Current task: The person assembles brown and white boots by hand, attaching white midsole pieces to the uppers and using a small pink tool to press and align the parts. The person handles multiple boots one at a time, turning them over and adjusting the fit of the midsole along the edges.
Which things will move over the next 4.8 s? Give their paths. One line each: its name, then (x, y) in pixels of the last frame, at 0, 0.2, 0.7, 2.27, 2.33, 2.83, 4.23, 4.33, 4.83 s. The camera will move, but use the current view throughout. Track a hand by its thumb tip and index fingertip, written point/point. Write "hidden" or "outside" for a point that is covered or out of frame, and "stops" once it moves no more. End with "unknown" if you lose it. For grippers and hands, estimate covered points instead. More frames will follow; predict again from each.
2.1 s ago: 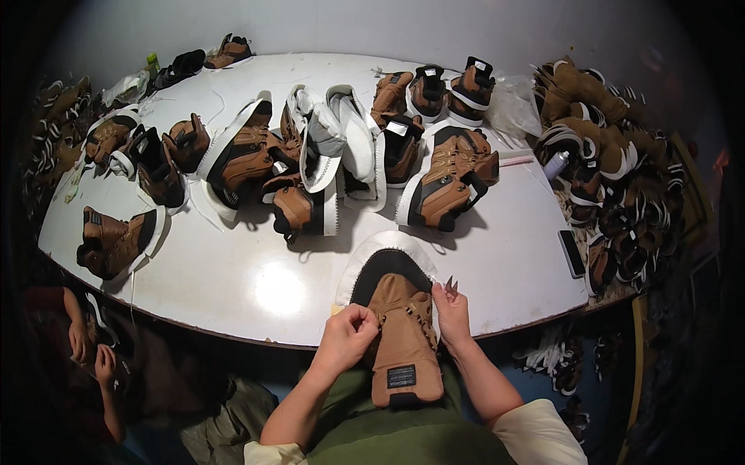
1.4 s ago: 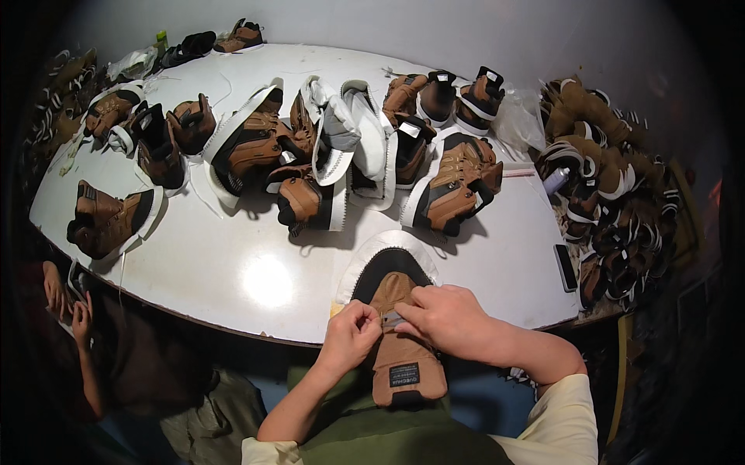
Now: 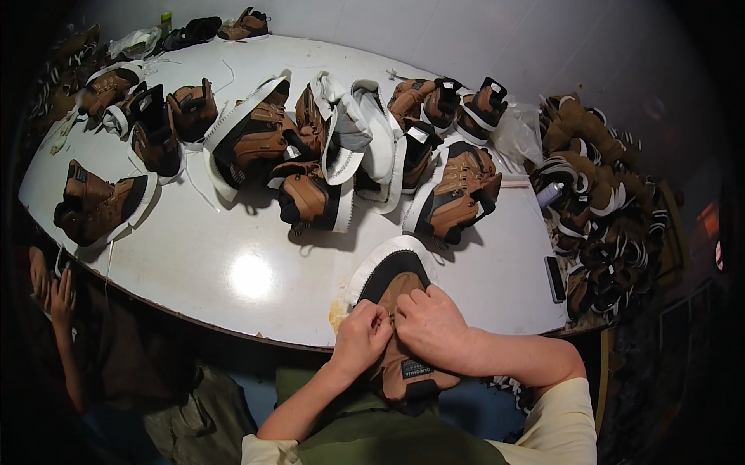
brown boot upper with black toe and white edging: (398, 325) (396, 327) (366, 316) (383, 322) (383, 322) (377, 327) (381, 342) stops
small metal thread snips: hidden hidden (509, 285) (424, 306) (424, 304) (448, 296) (408, 303) (410, 300) (393, 326)
left hand: (386, 319)/(381, 319) (377, 317)/(374, 317) (269, 371)/(271, 387) (360, 362)/(358, 352) (361, 363)/(359, 349) (333, 348)/(339, 341) (386, 296)/(389, 291) (387, 293)/(389, 288) (380, 299)/(386, 291)
right hand: (405, 328)/(409, 326) (410, 325)/(409, 318) (516, 283)/(501, 287) (415, 307)/(407, 317) (414, 306)/(407, 316) (431, 295)/(424, 305) (395, 304)/(384, 311) (398, 302)/(389, 302) (398, 336)/(395, 321)

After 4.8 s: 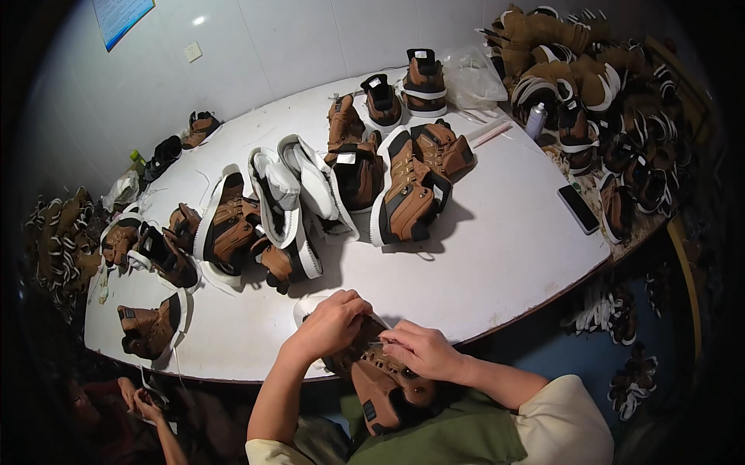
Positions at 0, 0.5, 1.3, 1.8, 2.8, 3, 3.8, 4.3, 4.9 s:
small metal thread snips: (381, 342) (380, 324) (380, 318) (378, 309) (364, 308) (365, 308) (366, 306) (388, 287) (393, 302)
left hand: (362, 321)/(365, 312) (360, 312)/(361, 309) (362, 313)/(360, 311) (353, 305)/(354, 303) (352, 301)/(352, 300) (354, 301)/(353, 300) (356, 299)/(354, 298) (327, 305)/(325, 305) (326, 372)/(327, 365)
right hand: (387, 349)/(384, 336) (383, 333)/(387, 321) (382, 328)/(387, 319) (383, 321)/(388, 307) (370, 318)/(373, 307) (371, 318)/(377, 311) (371, 316)/(377, 310) (378, 305)/(389, 286) (381, 316)/(380, 317)

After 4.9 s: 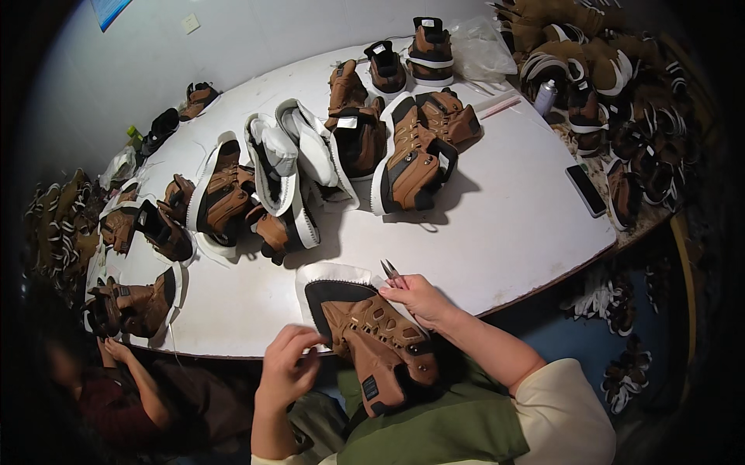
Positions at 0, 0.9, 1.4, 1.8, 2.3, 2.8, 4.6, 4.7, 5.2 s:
brown boot upper with black toe and white edging: (370, 334) (376, 332) (377, 333) (378, 336) (377, 337) (377, 335) (408, 297) (407, 296) (402, 276)
small metal thread snips: (393, 276) (402, 276) (396, 300) (391, 303) (378, 294) (377, 292) (427, 243) (424, 243) hidden
left hand: (321, 349)/(323, 342) (367, 291)/(364, 291) (375, 299)/(368, 291) (362, 292)/(360, 291) (363, 288)/(359, 289) (364, 288)/(361, 290) (343, 293)/(362, 303) (342, 290)/(361, 299) (336, 258)/(356, 255)
right hand: (381, 290)/(380, 291) (388, 284)/(383, 289) (400, 309)/(401, 291) (395, 313)/(400, 294) (389, 305)/(390, 289) (387, 302)/(388, 288) (416, 253)/(399, 261) (415, 254)/(398, 262) (444, 270)/(430, 273)

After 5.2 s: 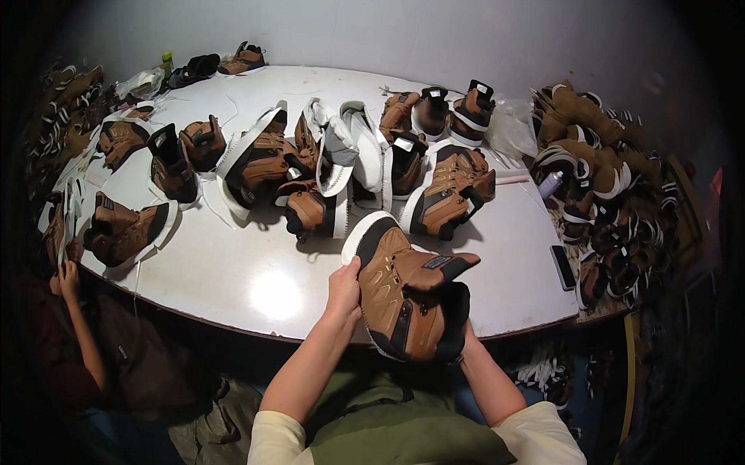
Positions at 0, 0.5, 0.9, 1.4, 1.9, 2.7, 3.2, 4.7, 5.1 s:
brown boot upper with black toe and white edging: (405, 291) (428, 284) (426, 285) (423, 283) (422, 287) (423, 289) (417, 290) (398, 289) (399, 288)
small metal thread snips: hidden hidden hidden hidden hidden hidden hidden (496, 267) (450, 312)
left hand: (354, 255)/(370, 259) (390, 273)/(392, 277) (404, 294)/(405, 294) (402, 310)/(400, 308) (421, 328)/(417, 315) (424, 337)/(422, 326) (418, 339)/(417, 325) (389, 353)/(380, 341) (391, 347)/(358, 314)
right hand: (440, 296)/(425, 296) (442, 297)/(431, 276) (435, 301)/(430, 278) unknown

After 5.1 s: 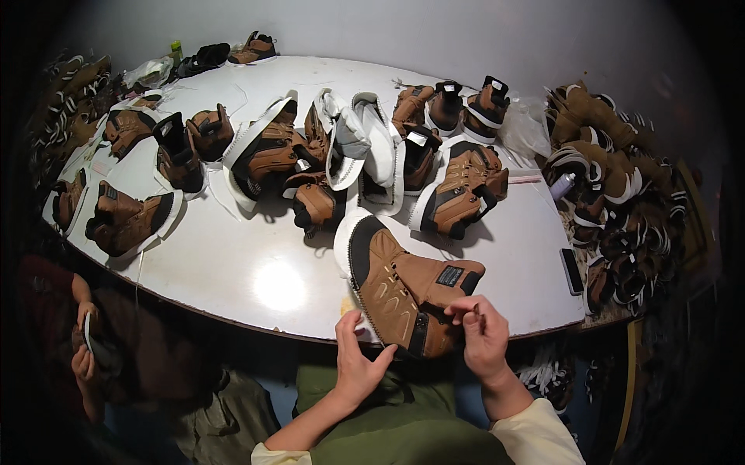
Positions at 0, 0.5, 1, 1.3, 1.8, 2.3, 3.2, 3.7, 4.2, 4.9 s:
brown boot upper with black toe and white edging: (405, 288) (404, 289) (406, 288) (401, 280) (415, 265) (417, 260) (409, 285) (406, 285) (405, 285) (408, 299)
small metal thread snips: (458, 316) (442, 326) (428, 324) (418, 324) (438, 312) (444, 306) (429, 316) (419, 324) (415, 321) (431, 278)
left hand: (394, 348)/(362, 314) (395, 327)/(389, 310) (399, 320)/(395, 312) (398, 318)/(395, 310) (423, 308)/(416, 305) (425, 301)/(419, 294) (396, 314)/(393, 307) (401, 319)/(396, 311) (402, 317)/(397, 313) (358, 298)/(343, 280)
right hand: (465, 311)/(456, 306) (437, 327)/(438, 302) (434, 336)/(437, 310) (429, 335)/(430, 314) (451, 318)/(445, 299) (448, 312)/(446, 293) (436, 331)/(439, 308) (433, 336)/(432, 319) (432, 335)/(429, 316) (522, 272)/(524, 260)

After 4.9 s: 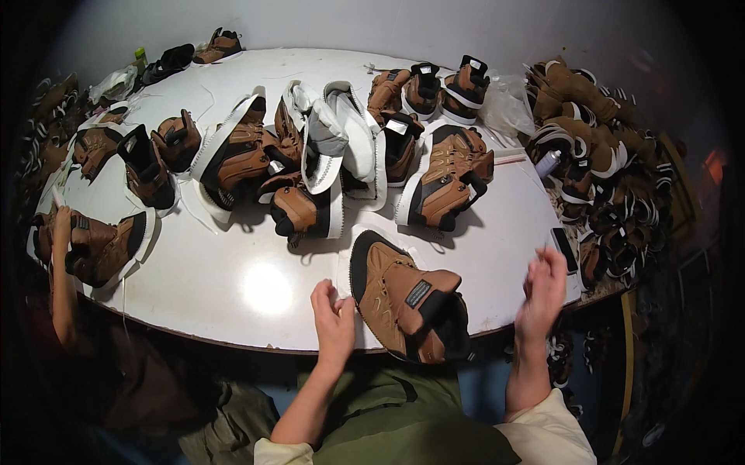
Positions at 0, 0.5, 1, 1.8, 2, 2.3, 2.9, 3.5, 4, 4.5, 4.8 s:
brown boot upper with black toe and white edging: (403, 298) (400, 301) (404, 317) (395, 323) (395, 320) (413, 314) (408, 318) (409, 312) (418, 300) stops
small metal thread snips: (426, 274) (431, 248) (432, 250) (442, 247) (438, 246) (439, 244) (434, 243) (433, 272) (443, 262) stops
left hand: (350, 301)/(333, 284) (346, 269)/(343, 263) (353, 273)/(360, 275) (338, 277)/(348, 280) (341, 274)/(350, 278) (350, 270)/(360, 273) (349, 271)/(362, 271) (345, 267)/(362, 264) (353, 255)/(373, 252) stops
right hand: (523, 265)/(524, 251) (437, 248)/(423, 256) (417, 257)/(412, 258) (423, 252)/(422, 262) (422, 251)/(419, 259) (422, 248)/(419, 255) (417, 250)/(413, 259) (421, 274)/(421, 287) (429, 266)/(424, 271) (424, 266)/(421, 272) (425, 266)/(415, 270)

